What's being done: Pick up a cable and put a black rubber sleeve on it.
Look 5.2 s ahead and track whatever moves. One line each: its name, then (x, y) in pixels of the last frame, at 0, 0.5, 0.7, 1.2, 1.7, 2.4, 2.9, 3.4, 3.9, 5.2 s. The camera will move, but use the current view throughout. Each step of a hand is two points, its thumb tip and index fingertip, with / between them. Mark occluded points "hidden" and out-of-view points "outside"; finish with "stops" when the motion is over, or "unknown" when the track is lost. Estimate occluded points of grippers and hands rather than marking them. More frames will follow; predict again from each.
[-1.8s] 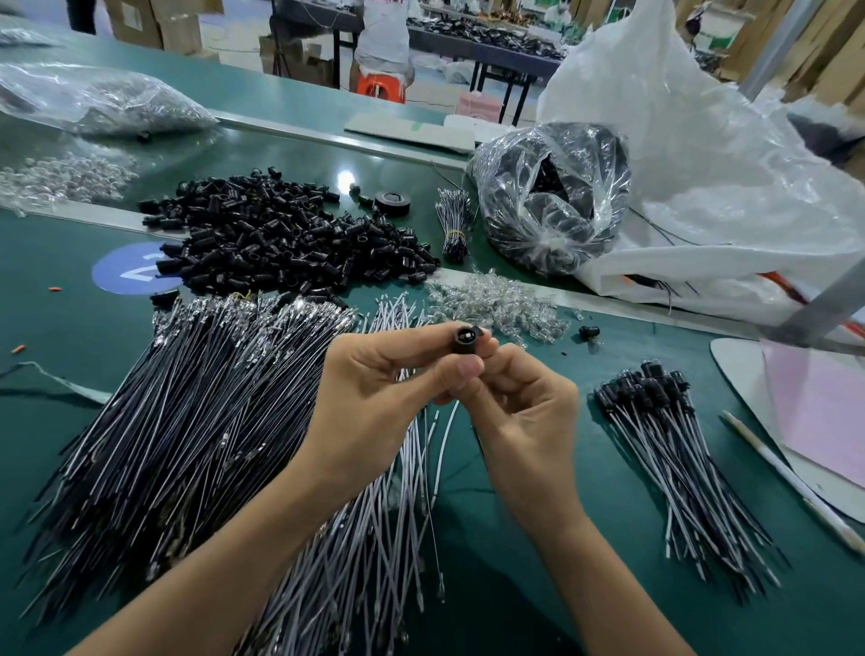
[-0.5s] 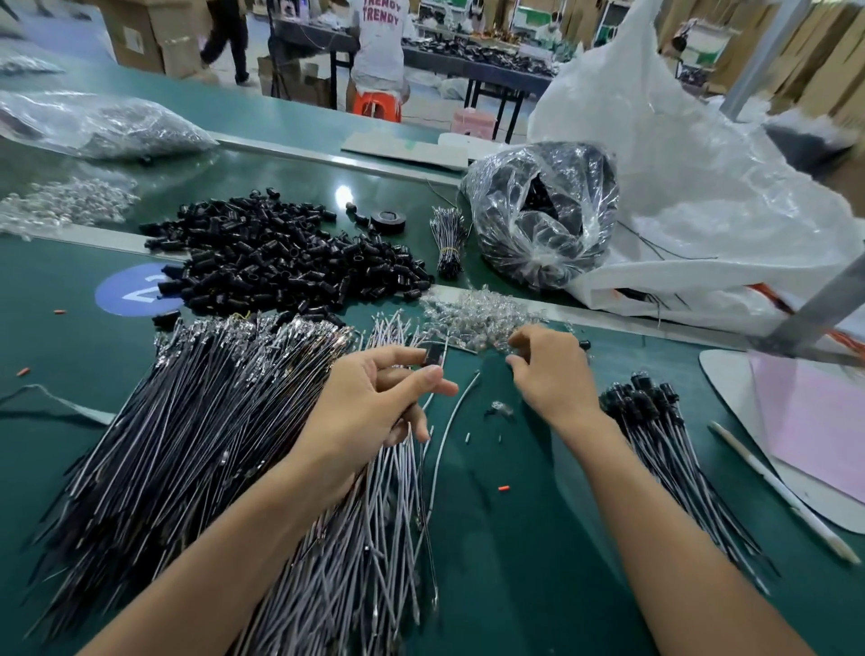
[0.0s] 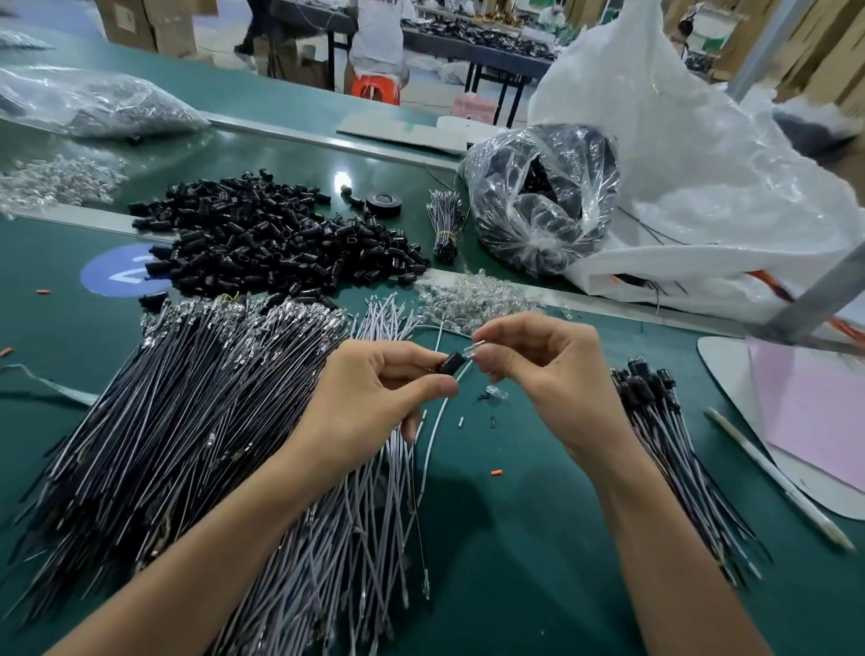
black rubber sleeve with cable pair: (451, 364) (457, 377) (457, 384) (454, 377) (796, 304) hidden hidden hidden hidden hidden
small clear plastic insert: (474, 348) (474, 373) hidden hidden hidden hidden hidden hidden hidden hidden
black cable with metal terminal: hidden hidden hidden hidden hidden (315, 284) (250, 232) (303, 247) (384, 327) (441, 328)
gray cable with metal terminal: hidden hidden hidden hidden hidden hidden hidden (332, 435) (420, 347) (473, 314)
left hand: (459, 388)/(457, 372) (450, 393)/(458, 376) (452, 399)/(461, 377) (453, 396)/(460, 374) (310, 275)/(304, 266) (313, 308)/(299, 303) (250, 233)/(253, 239) (304, 257)/(306, 260) (392, 321)/(397, 328) (439, 349)/(454, 345)
right hand: (469, 352)/(472, 340) (477, 377)/(471, 368) (476, 382)/(468, 374) (459, 381)/(458, 367) (826, 273)/(778, 280) (490, 333)/(483, 334) (353, 408)/(328, 422) (352, 412)/(331, 420) (430, 341)/(421, 345) (454, 336)/(460, 323)

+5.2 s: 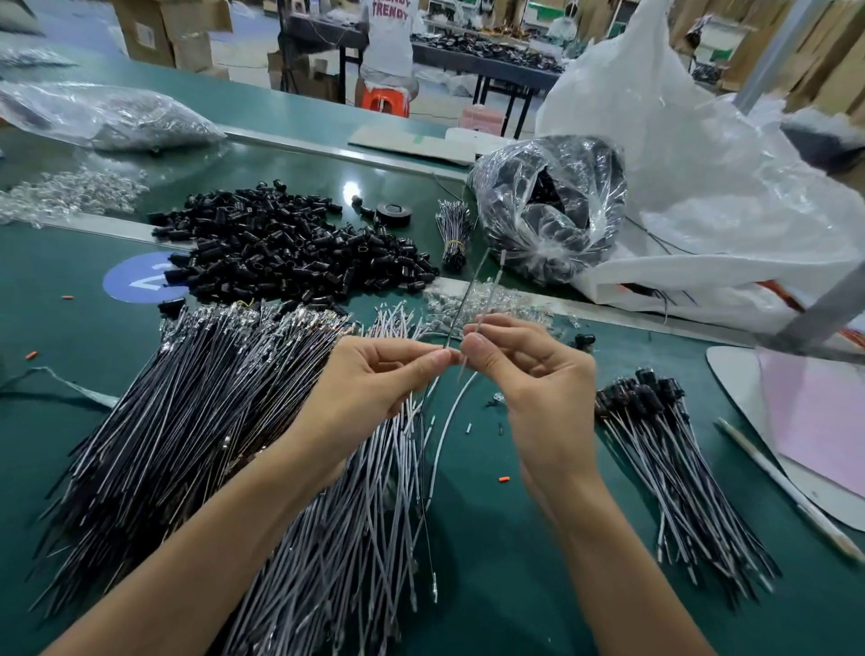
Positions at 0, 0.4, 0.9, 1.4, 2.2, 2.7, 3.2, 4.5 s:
black cable with metal terminal: (450, 335) (451, 333) (496, 331) (487, 330) (474, 347) stops
gray cable with metal terminal: (481, 322) (463, 329) (501, 326) (495, 325) (477, 338) stops
left hand: (447, 356)/(462, 352) (466, 377)/(472, 386) (326, 271)/(343, 256) (360, 253)/(361, 250) (422, 350)/(426, 316) (422, 351)/(425, 319) (430, 353)/(426, 323) (406, 338)/(404, 320)
right hand: (463, 343)/(468, 330) (447, 348)/(451, 350) (508, 339)/(503, 339) (505, 341)/(503, 338) (491, 350)/(488, 344) (488, 351)/(486, 347) (483, 350)/(486, 344) (492, 351)/(489, 337)

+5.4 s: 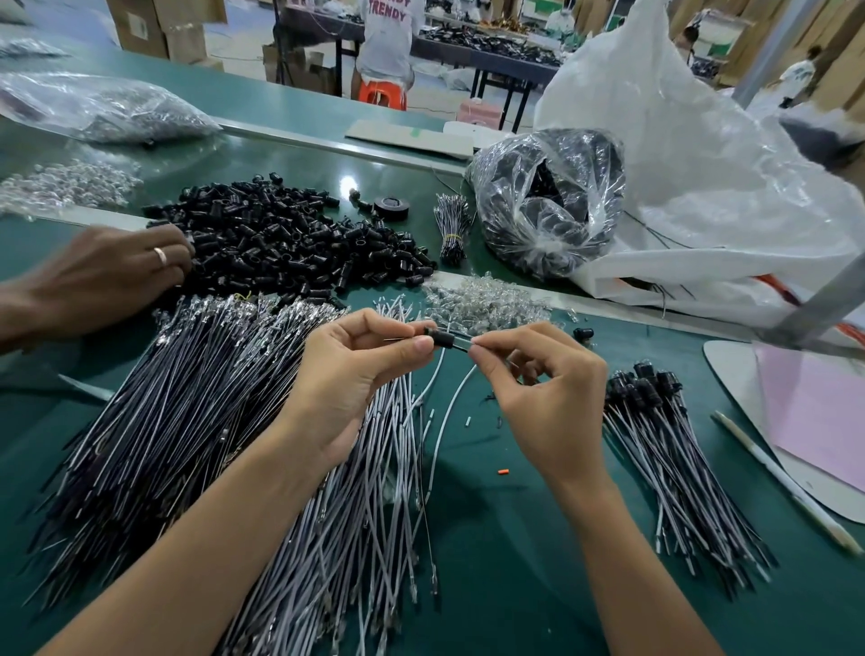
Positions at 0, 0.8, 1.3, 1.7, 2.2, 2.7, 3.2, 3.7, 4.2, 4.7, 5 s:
black cable with metal terminal: (462, 348) (441, 347) (430, 322) (560, 384) (483, 428) (484, 424) (482, 415) (480, 417) (482, 418) (459, 417) (463, 410)
gray cable with metal terminal: (464, 339) (436, 338) (433, 318) (569, 377) (462, 411) (465, 406) (459, 404) (462, 406) (466, 422) (448, 414) (468, 430)
black rubber sleeve: (439, 338) (456, 362) (495, 350) (567, 301) (440, 355) (443, 342) (444, 341) (445, 345) (444, 352) stops
left hand: (426, 356)/(411, 337) (448, 361)/(452, 336) (358, 288)/(361, 281) (429, 341)/(452, 329) (441, 340)/(450, 322) (427, 319)/(438, 309) (426, 321)/(431, 315) (439, 332)/(438, 327) (440, 337)/(443, 328) (432, 330)/(439, 321) (432, 331)/(437, 325)
right hand: (472, 347)/(475, 346) (447, 379)/(455, 340) (480, 360)/(495, 352) (577, 304)/(548, 288) (434, 380)/(434, 361) (439, 367)/(448, 361) (440, 363)/(455, 367) (442, 367)/(460, 369) (438, 377)/(456, 372) (428, 368)/(433, 364) (437, 364)/(427, 356)

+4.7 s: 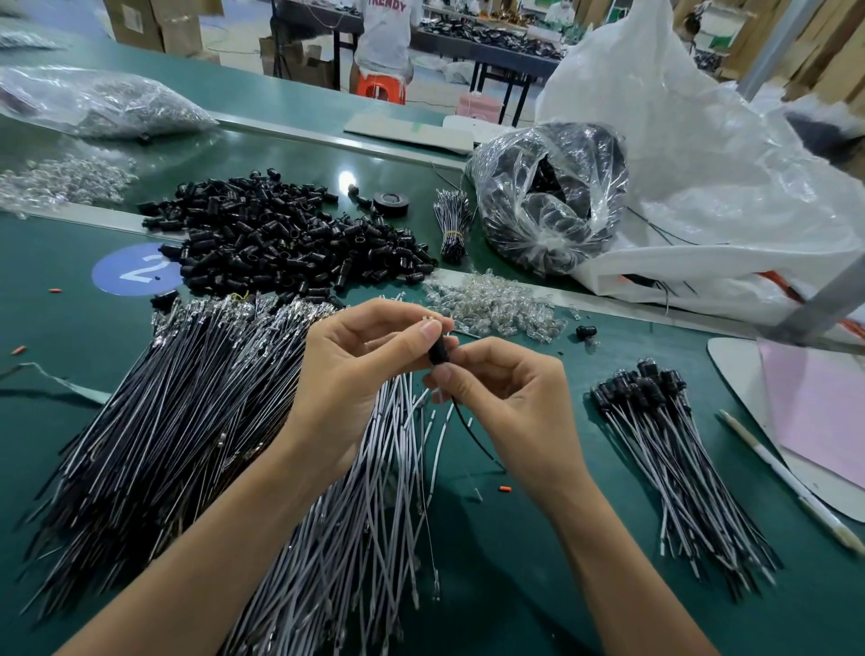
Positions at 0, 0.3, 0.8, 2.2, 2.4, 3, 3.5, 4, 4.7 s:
black cable with metal terminal: (462, 419) (467, 412) (471, 417) (387, 390) (393, 395) hidden hidden hidden hidden
gray cable with metal terminal: (451, 417) (472, 433) (476, 430) hidden hidden hidden hidden hidden hidden
black rubber sleeve: (438, 350) (441, 350) (443, 332) (420, 324) (430, 328) (467, 366) (473, 373) (469, 382) (481, 403)
small clear plastic insert: hidden hidden hidden hidden hidden (483, 359) (488, 370) (484, 382) hidden
left hand: (435, 331)/(442, 322) (435, 332)/(440, 325) (453, 354)/(450, 312) (417, 345)/(416, 326) (424, 348)/(428, 334) (464, 395)/(462, 371) (468, 382)/(469, 369) (466, 399)/(465, 376) (471, 418)/(480, 403)
right hand: (430, 369)/(436, 365) (439, 365)/(430, 356) (444, 362)/(436, 363) (532, 331)/(536, 330) (542, 328)/(535, 327) (482, 361)/(476, 356) (481, 376)/(488, 364) (486, 387)/(481, 373) (493, 412)/(487, 402)

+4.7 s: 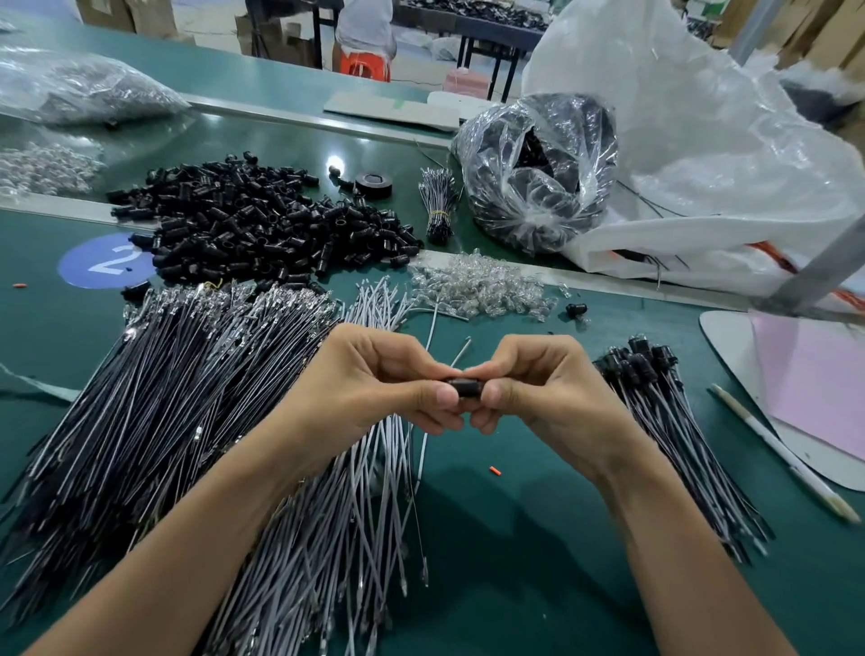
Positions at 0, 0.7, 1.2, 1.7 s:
black rubber sleeve: (465, 388) (627, 271) (641, 352) (643, 350)
left hand: (455, 404)/(464, 388) (430, 332)/(465, 304) (434, 344)/(457, 323) (435, 347)/(460, 331)
right hand: (477, 397)/(471, 387) (645, 270)/(612, 261) (636, 377)/(639, 361) (626, 418)/(641, 411)

